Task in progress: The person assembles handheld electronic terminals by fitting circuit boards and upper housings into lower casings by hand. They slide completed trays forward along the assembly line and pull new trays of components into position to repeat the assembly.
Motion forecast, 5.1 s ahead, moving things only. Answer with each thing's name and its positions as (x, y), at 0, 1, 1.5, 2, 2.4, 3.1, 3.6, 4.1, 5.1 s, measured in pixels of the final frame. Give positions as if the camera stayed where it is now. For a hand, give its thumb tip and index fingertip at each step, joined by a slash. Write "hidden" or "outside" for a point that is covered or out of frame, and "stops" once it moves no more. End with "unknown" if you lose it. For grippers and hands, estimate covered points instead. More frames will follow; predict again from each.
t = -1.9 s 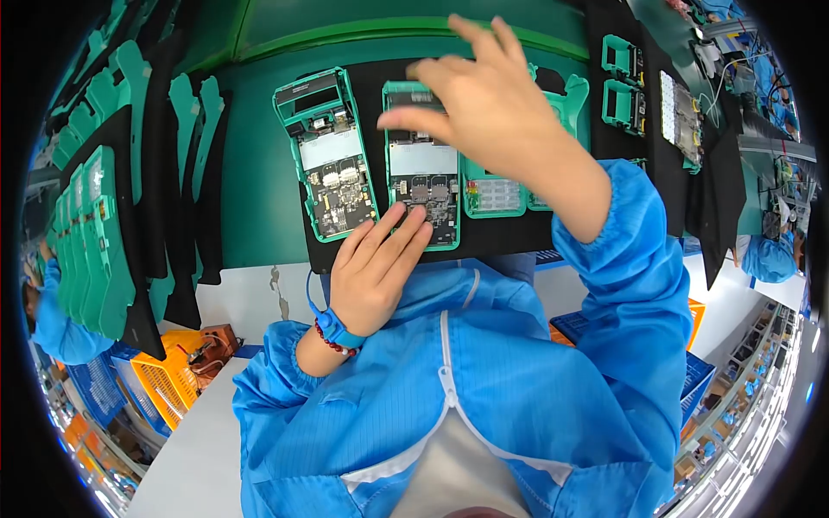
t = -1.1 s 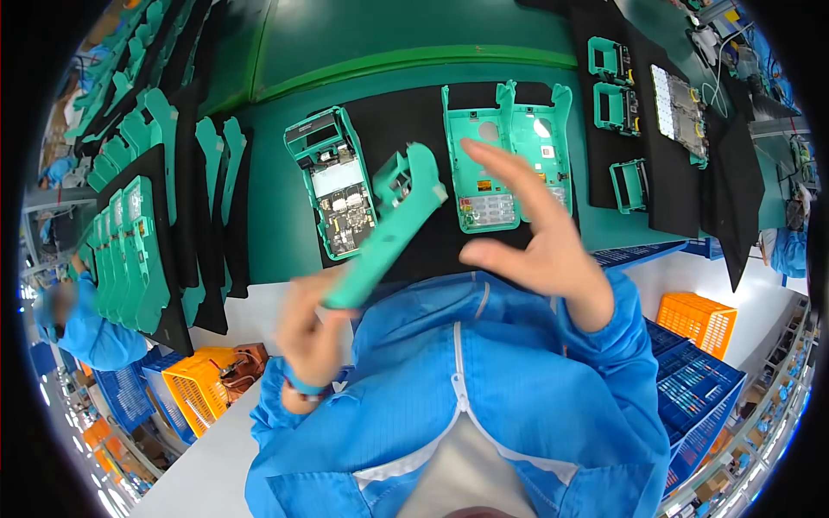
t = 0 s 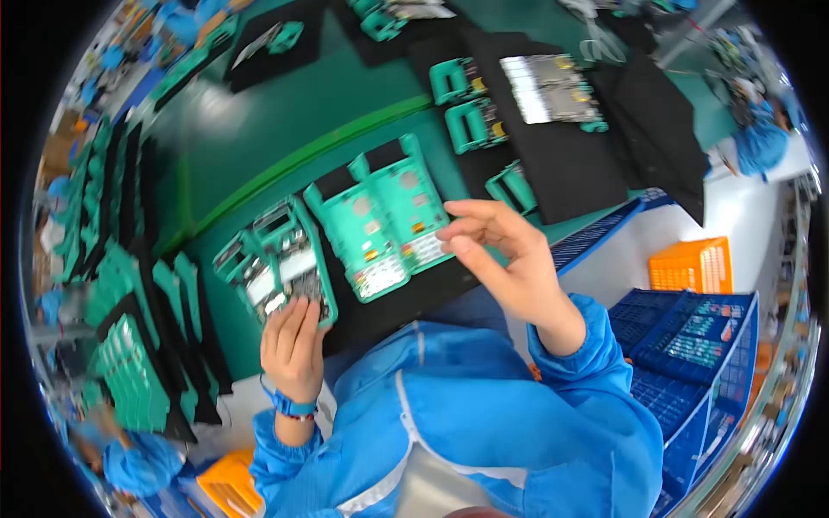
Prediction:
green terminal casing: (360, 233) (360, 233) (360, 233) (360, 233) (360, 233) (360, 233) (367, 260) (375, 280) (370, 280)
circuit board with green upper housing: (557, 105) (385, 292) (408, 306) (450, 302) (478, 316) (390, 247) (381, 248) (384, 268) (375, 270)
left hand: (319, 325)/(316, 304) (390, 343)/(357, 276) (396, 370)/(367, 291) (384, 348)/(392, 320) (421, 377)/(420, 306) (384, 330)/(380, 325) (382, 325)/(389, 303) (412, 339)/(407, 299) (389, 339)/(395, 319)
right hand: (457, 247)/(453, 201) (412, 309)/(406, 287) (403, 315)/(396, 299) (438, 334)/(427, 241) (460, 352)/(436, 289) (360, 260)/(352, 205) (332, 234)/(338, 190) (344, 250)/(347, 208) (419, 310)/(405, 301)

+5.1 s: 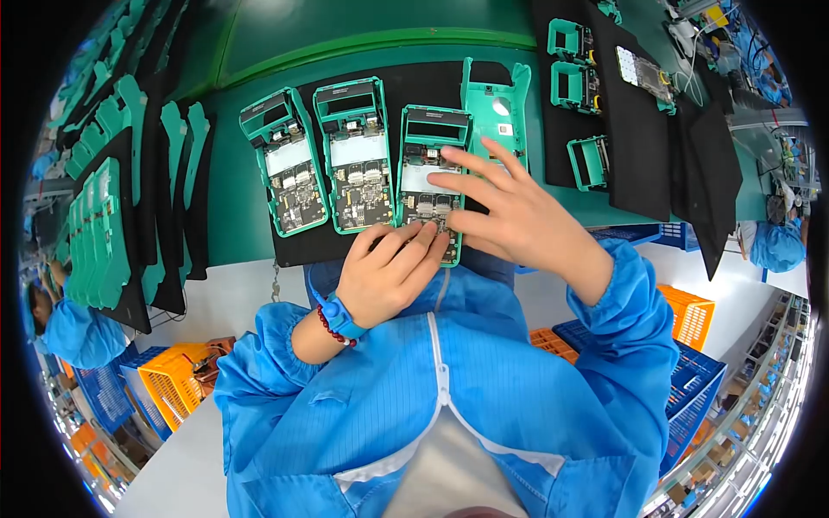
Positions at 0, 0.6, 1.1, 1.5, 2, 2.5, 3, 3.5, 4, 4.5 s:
green terminal casing: (431, 185) (424, 180) (393, 196) (398, 214) (440, 133) (439, 141) (428, 126) stops
circuit board with green upper housing: (431, 179) (427, 175) (409, 194) (398, 208) (419, 136) (419, 141) (426, 139) stops
circuit board with green upper housing: (645, 76) (645, 76) (645, 76) (645, 76) (645, 76) (649, 79) (445, 169) (433, 201) (446, 216) (446, 216)
left hand: (423, 259)/(442, 237) (414, 259)/(436, 230) (281, 242)/(337, 219) (283, 251)/(343, 219) (424, 216)/(450, 182) (429, 228)/(449, 197) (448, 221)/(405, 144) (442, 255)/(404, 165) (456, 273)/(427, 183) (455, 274)/(429, 188)
right hand: (470, 237)/(463, 221) (470, 227)/(459, 185) (405, 231)/(446, 121) (392, 252)/(438, 132) (542, 178)/(558, 145) (659, 88)/(649, 89) (454, 224)/(472, 222) (453, 218)/(460, 175) (470, 193)/(480, 195) (472, 238)/(483, 204)

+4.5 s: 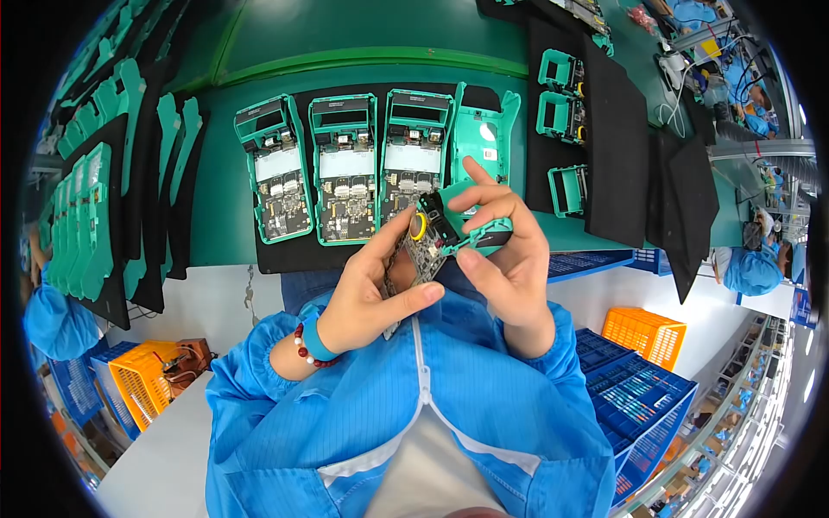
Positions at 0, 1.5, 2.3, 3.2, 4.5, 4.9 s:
green terminal casing: (482, 145) (482, 145) (482, 145) (480, 191) (484, 186) (462, 185)
circuit board with green upper housing: (430, 236) (446, 254) (526, 278) (489, 182) (489, 180) (485, 194)
left hand: (435, 291)/(414, 208) (423, 291)/(415, 220) (496, 286)/(505, 256) (456, 257)/(469, 238) (474, 262)/(490, 225) (378, 192)/(409, 178)
right hand: (454, 258)/(467, 227) (460, 280)/(491, 241) (545, 306)/(563, 239) (480, 176)/(504, 136) (507, 241)/(512, 221) (500, 209)/(545, 139)

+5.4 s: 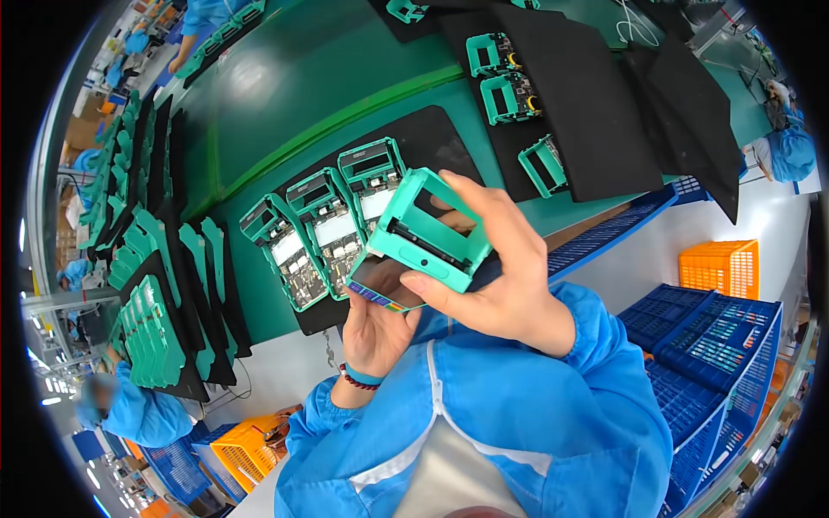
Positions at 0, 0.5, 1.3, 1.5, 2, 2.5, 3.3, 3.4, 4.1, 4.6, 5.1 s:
green terminal with circuit board: (285, 253) (285, 253) (285, 253) (285, 253) (285, 253) (285, 253) (285, 253) (285, 253) (306, 288) (263, 251) (271, 212)
green terminal casing: (330, 233) (330, 233) (330, 233) (330, 233) (330, 233) (330, 233) (330, 233) (330, 233) (342, 265) (256, 198) (251, 172)
circuit board with green upper housing: (330, 229) (330, 229) (330, 229) (330, 229) (330, 229) (330, 229) (330, 229) (330, 229) (342, 259) (256, 199) (250, 175)
green terminal casing: (377, 197) (377, 197) (377, 197) (377, 197) (377, 197) (377, 197) (377, 197) (377, 197) (384, 225) (253, 154) (234, 145)
circuit board with green upper housing: (377, 201) (377, 201) (377, 201) (377, 201) (377, 201) (377, 201) (377, 201) (377, 201) (377, 221) (246, 158) (231, 149)
green terminal casing: (412, 246) (415, 253) (413, 293) (419, 290) (415, 273) (399, 270) (476, 206) (488, 185) (450, 188) (273, 105) (234, 112)
circuit board with green upper housing: (427, 237) (457, 211) (452, 293) (456, 289) (470, 242) (420, 263) (482, 197) (495, 176) (463, 178) (282, 103) (238, 113)
black foam tray: (378, 218) (378, 218) (378, 218) (378, 218) (378, 218) (378, 218) (378, 218) (378, 218) (380, 242) (281, 186) (277, 162)
left hand: (342, 286)/(386, 254) (359, 303)/(370, 260) (338, 281)/(372, 265) (341, 282)/(377, 267) (331, 306)/(344, 275) (332, 289)/(368, 270) (414, 319)/(415, 280) (318, 294)/(284, 258) (275, 307)/(289, 277) (253, 280)/(250, 260) (282, 225)/(304, 213)
right hand: (413, 281)/(448, 172) (418, 239)/(460, 174) (461, 270)/(480, 249) (454, 271)/(458, 244) (434, 277)/(462, 215) (403, 348)/(417, 194) (466, 215)/(484, 164) (482, 191)/(497, 147) (444, 206)/(447, 159) (319, 77)/(334, 93) (265, 107)/(274, 93)

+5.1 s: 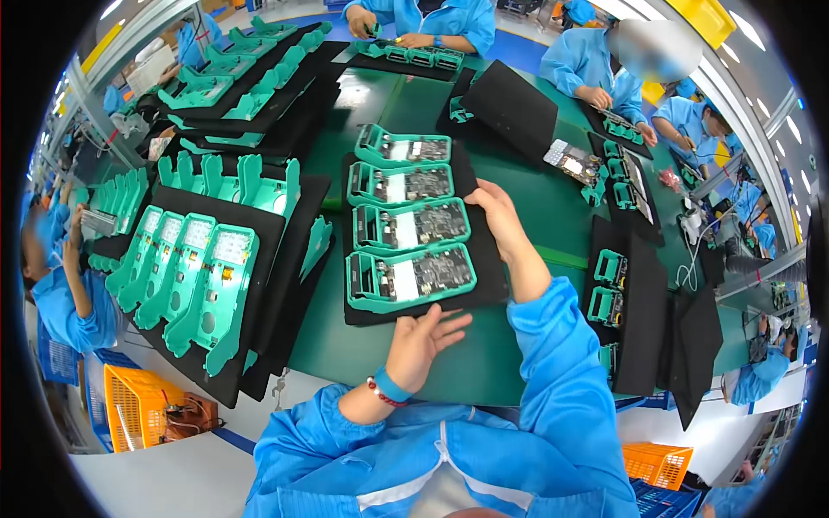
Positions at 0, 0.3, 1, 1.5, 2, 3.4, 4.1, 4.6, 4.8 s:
green terminal with circuit board: (409, 277) (402, 225) (366, 173) (370, 182) stops
green terminal casing: (409, 227) (398, 185) (374, 143) stops
circuit board with green upper housing: (404, 227) (393, 185) (369, 144) stops
green terminal casing: (402, 185) (386, 152) (374, 121) (377, 119) (377, 119) (377, 119) (377, 119) hidden hidden
circuit board with green upper housing: (396, 185) (382, 154) (369, 121) (375, 118) (375, 118) (375, 118) (375, 118) hidden hidden
green terminal casing: (404, 148) (386, 126) (381, 98) (379, 95) (379, 95) (379, 95) (379, 95) hidden hidden
circuit board with green upper housing: (399, 148) (382, 126) (377, 98) (377, 94) (377, 94) (377, 94) (377, 94) hidden hidden
black foam tray: (422, 231) (411, 193) (379, 146) (382, 164) stops
black foam tray: (197, 285) (197, 285) (197, 285) (197, 285) (192, 287) (456, 331) (469, 330) stops
green terminal casing: (135, 251) (135, 251) (135, 251) (135, 251) (128, 258) (386, 316) (418, 322) stops
green terminal casing: (157, 264) (157, 264) (157, 264) (157, 264) (149, 267) (439, 329) (464, 331) stops
green terminal casing: (185, 275) (185, 275) (185, 275) (185, 275) (179, 280) (485, 333) (507, 331) stops
green terminal casing: (223, 291) (223, 291) (223, 291) (223, 291) (211, 304) (534, 343) (548, 333) stops
circuit board with green upper housing: (607, 361) (607, 361) (607, 361) (607, 361) (607, 361) (607, 361) (630, 357) (467, 385) (491, 383)
left hand: (439, 308)/(451, 307) (435, 247)/(444, 249) (391, 191)/(387, 187) (341, 383)/(347, 373) (170, 368)/(154, 329) (382, 302)/(381, 277) (389, 345)/(385, 309) (473, 374)/(483, 359) (494, 404)/(490, 351)
right hand: (473, 195)/(473, 182) (466, 189)/(457, 165) (436, 207)/(442, 189) (268, 300)/(275, 278) (236, 308)/(244, 257) (464, 429)/(451, 423) (624, 371)/(619, 380) (504, 401)/(503, 379) (508, 395)/(528, 349)

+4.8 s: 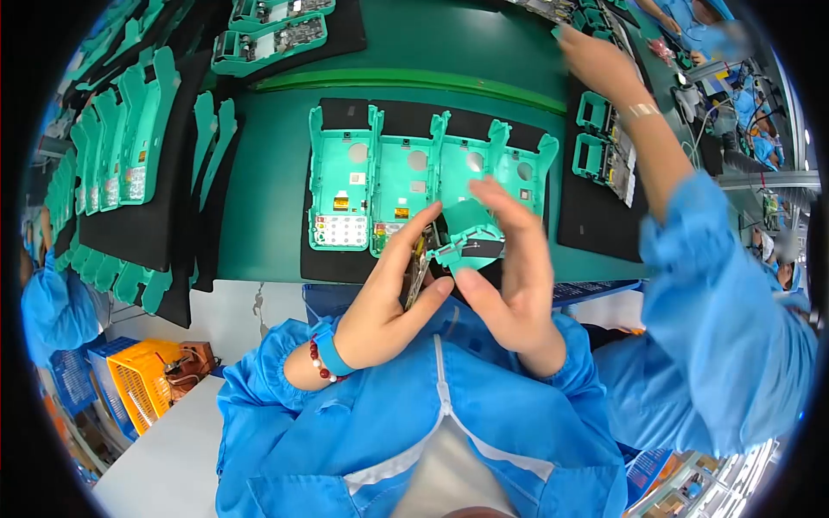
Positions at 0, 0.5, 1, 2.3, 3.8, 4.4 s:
circuit board with green upper housing: (438, 254) (433, 261) (422, 278) (398, 283) (342, 184) (344, 185)
left hand: (446, 286)/(432, 207) (439, 309)/(411, 208) (399, 300)/(394, 264) (371, 292)/(380, 264) (336, 271)/(343, 241) (359, 268)/(358, 218)
right hand: (460, 271)/(483, 197) (452, 283)/(453, 251) (422, 315)/(443, 215) (414, 312)/(427, 206) (322, 144)/(343, 112) (350, 135)/(364, 94)

